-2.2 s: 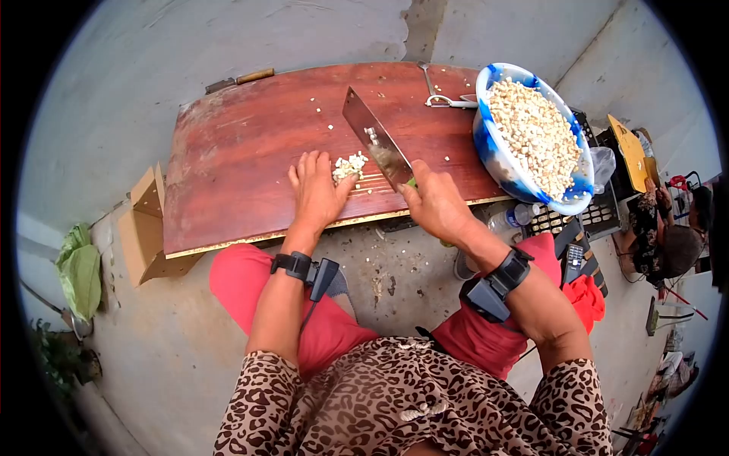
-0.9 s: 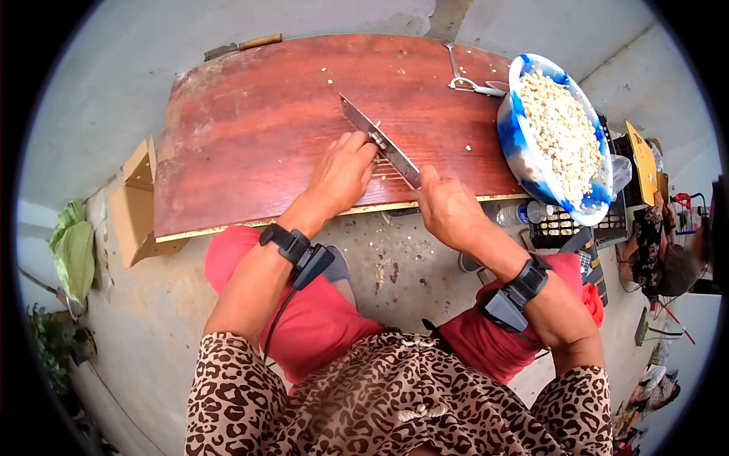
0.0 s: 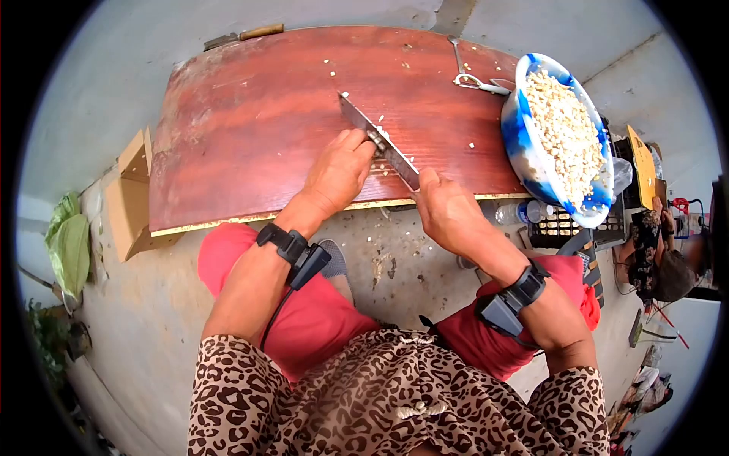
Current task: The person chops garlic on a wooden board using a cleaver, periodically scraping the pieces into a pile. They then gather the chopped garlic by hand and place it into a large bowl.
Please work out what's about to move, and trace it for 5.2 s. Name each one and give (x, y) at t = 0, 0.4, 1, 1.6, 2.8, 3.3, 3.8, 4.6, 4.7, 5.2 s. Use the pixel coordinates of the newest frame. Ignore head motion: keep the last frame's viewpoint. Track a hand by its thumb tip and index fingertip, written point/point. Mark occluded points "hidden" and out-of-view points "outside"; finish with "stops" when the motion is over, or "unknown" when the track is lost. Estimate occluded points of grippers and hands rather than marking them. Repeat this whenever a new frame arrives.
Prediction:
steel cleaver with green handle: (383, 144) (379, 138) (375, 138) (372, 143) (366, 147) (365, 149) (364, 151) (358, 157) stops
left hand: (367, 162)/(370, 151) (366, 163)/(368, 153) (365, 164)/(369, 151) (361, 164)/(364, 158) (355, 170)/(360, 162) (353, 169)/(357, 160) (351, 173)/(355, 165) (344, 177)/(348, 167) (343, 175)/(346, 167) (349, 172)/(348, 166)
right hand: (425, 195)/(430, 190) (423, 196)/(429, 192) (418, 194)/(426, 191) (415, 197)/(422, 192) (417, 207)/(415, 196) (406, 206)/(416, 203) (404, 201)/(413, 198) (410, 223)/(406, 210) (401, 215)/(405, 208) (410, 223)/(406, 209)

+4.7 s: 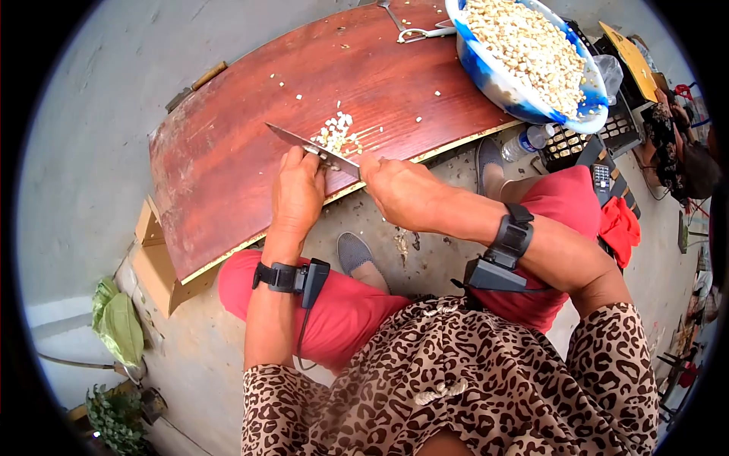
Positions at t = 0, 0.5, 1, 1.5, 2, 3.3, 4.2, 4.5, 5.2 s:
steel cleaver with green handle: (319, 152) (319, 147) (334, 115) (349, 122) (345, 121) (335, 122) (330, 131) (328, 133) (320, 140)
pile of chopped garlic: (334, 140) (335, 139) (347, 138) (355, 138) (355, 137) (349, 142) (343, 151) stops
left hand: (318, 169)/(317, 161) (321, 165)/(318, 160) (334, 137)/(329, 126) (347, 143)/(346, 131) (344, 145)/(345, 136) (338, 148)/(338, 142) (332, 156)/(335, 148) (333, 158)/(334, 150) (326, 167)/(331, 156)
right hand: (378, 185)/(380, 178) (389, 190)/(382, 178) (399, 151)/(397, 143) (405, 155)/(409, 150) (406, 159)/(405, 152) (389, 162)/(399, 151) (388, 165)/(393, 157) (382, 166)/(392, 156) (379, 174)/(389, 164)

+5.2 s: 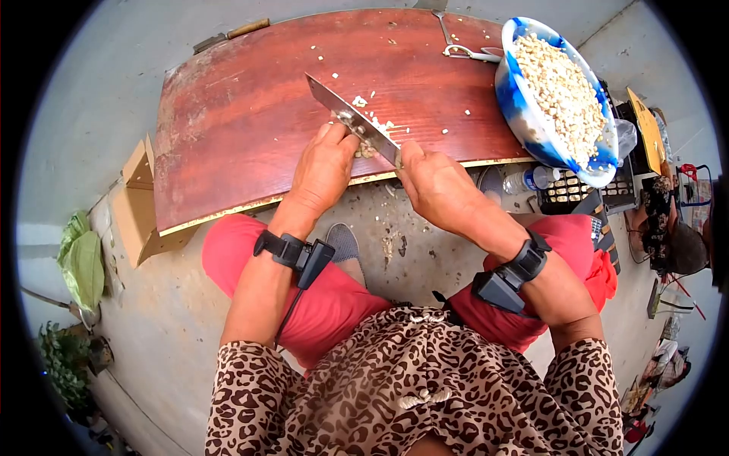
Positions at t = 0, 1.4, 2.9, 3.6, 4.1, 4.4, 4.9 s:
steel cleaver with green handle: (355, 122) (349, 133) (356, 124) (368, 104) (369, 112) (378, 104) (375, 112)
left hand: (349, 152)/(356, 142) (341, 154)/(344, 148) (347, 148)/(348, 137) (354, 130)/(353, 117) (351, 122)/(351, 112) (364, 126)/(356, 122) (350, 127)/(351, 104)
right hand: (404, 172)/(416, 166) (400, 182)/(408, 177) (404, 175)/(412, 169) (408, 162)/(423, 153) (408, 167)/(424, 162) (413, 160)/(424, 152) (413, 167)/(415, 154)

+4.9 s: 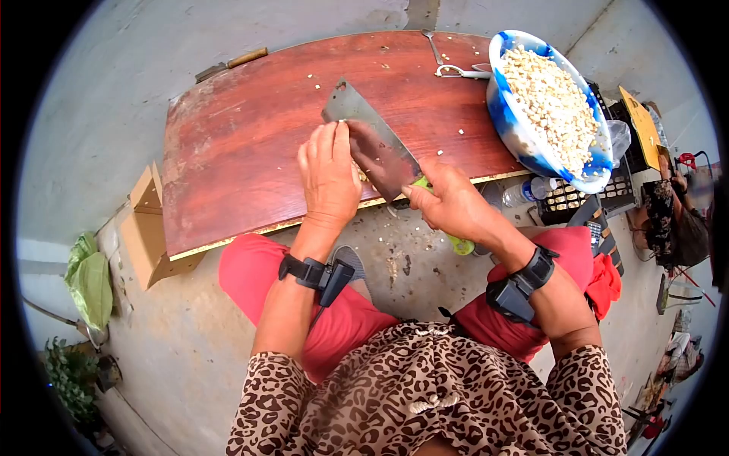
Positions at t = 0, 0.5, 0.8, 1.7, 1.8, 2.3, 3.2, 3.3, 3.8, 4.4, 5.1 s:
steel cleaver with green handle: (371, 140) (405, 126) (428, 114) (404, 128) (403, 130) (383, 137) (389, 140) (391, 131) (386, 142) (373, 142) (368, 139)
pile of chopped garlic: (360, 173) (364, 159) (360, 161) (360, 161) (360, 161) (359, 158) (375, 146) (374, 151) stops
left hand: (349, 155)/(348, 134) (356, 154)/(330, 134) (363, 114)/(332, 95) (347, 98)/(332, 85) (362, 112)/(351, 97) (333, 135)/(325, 122) (376, 159)/(360, 133) (379, 161)/(366, 136) (381, 169)/(372, 141) (372, 170)/(377, 157) (371, 171)/(375, 158)
right hand: (409, 192)/(411, 179) (437, 171)/(444, 166) (458, 165)/(466, 163) (438, 186)/(442, 179) (434, 184)/(439, 178) (432, 186)/(439, 176) (429, 190)/(438, 182) (429, 181)/(437, 177) (429, 189)/(434, 182) (425, 188)/(425, 178) (420, 183)/(422, 178)

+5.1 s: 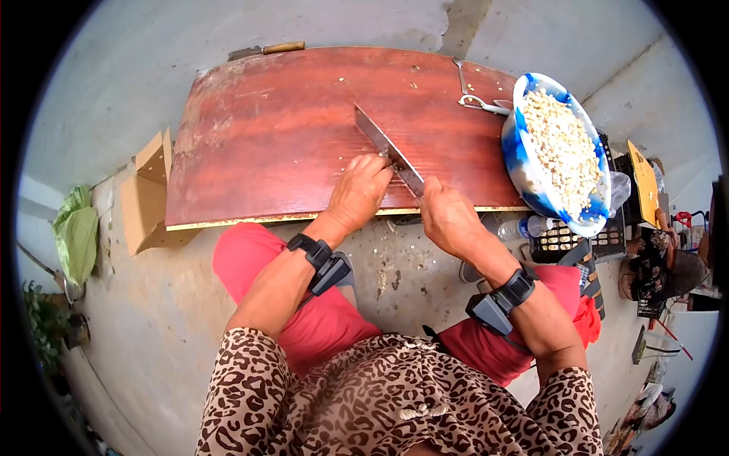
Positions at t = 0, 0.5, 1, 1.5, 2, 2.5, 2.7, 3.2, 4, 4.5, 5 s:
steel cleaver with green handle: (390, 150) (387, 152) (384, 148) (382, 153) (381, 155) (378, 153) (381, 157) (380, 156) (377, 159) stops
left hand: (386, 181)/(392, 170) (383, 183)/(387, 175) (383, 184)/(383, 181) (382, 184)/(385, 177) (382, 185)/(386, 177) (381, 185)/(384, 180) (379, 185)/(383, 179) (382, 190)/(386, 180) (374, 188)/(376, 184) stops
right hand: (430, 201)/(433, 197) (426, 201)/(432, 198) (425, 200)/(429, 197) (421, 199)/(430, 197) (426, 205)/(428, 199) (419, 202)/(428, 200) (418, 202)/(428, 199) (418, 206)/(423, 201) stops

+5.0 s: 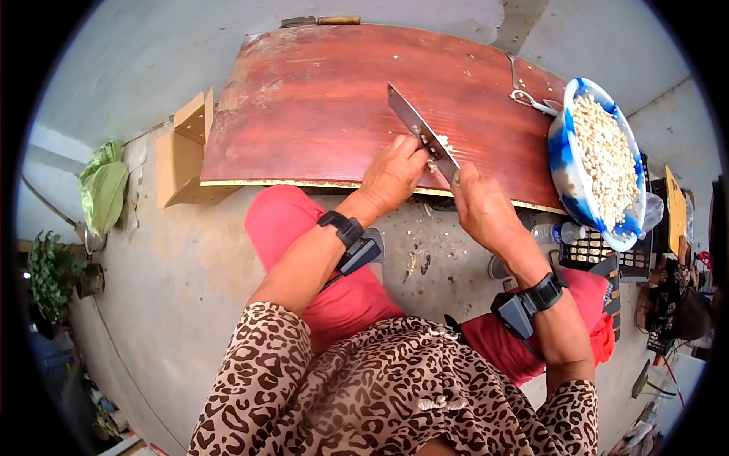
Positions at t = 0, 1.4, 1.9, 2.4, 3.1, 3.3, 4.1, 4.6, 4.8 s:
steel cleaver with green handle: (423, 135) (424, 140) (424, 136) (426, 141) (421, 137) (425, 142) (421, 147) (459, 131) (449, 137)
left hand: (421, 166)/(424, 157) (419, 166)/(422, 158) (417, 169)/(421, 162) (407, 170)/(408, 162) (412, 165)/(413, 160) (410, 166)/(412, 160) (412, 177)/(411, 168) (427, 159)/(432, 142) (435, 159)/(440, 144)
right hand: (461, 186)/(467, 185) (464, 199)/(463, 187) (459, 195)/(465, 191) (460, 198)/(464, 192) (464, 206)/(462, 193) (461, 200)/(465, 192) (459, 206)/(461, 200) (483, 187)/(488, 186) (478, 190)/(482, 188)

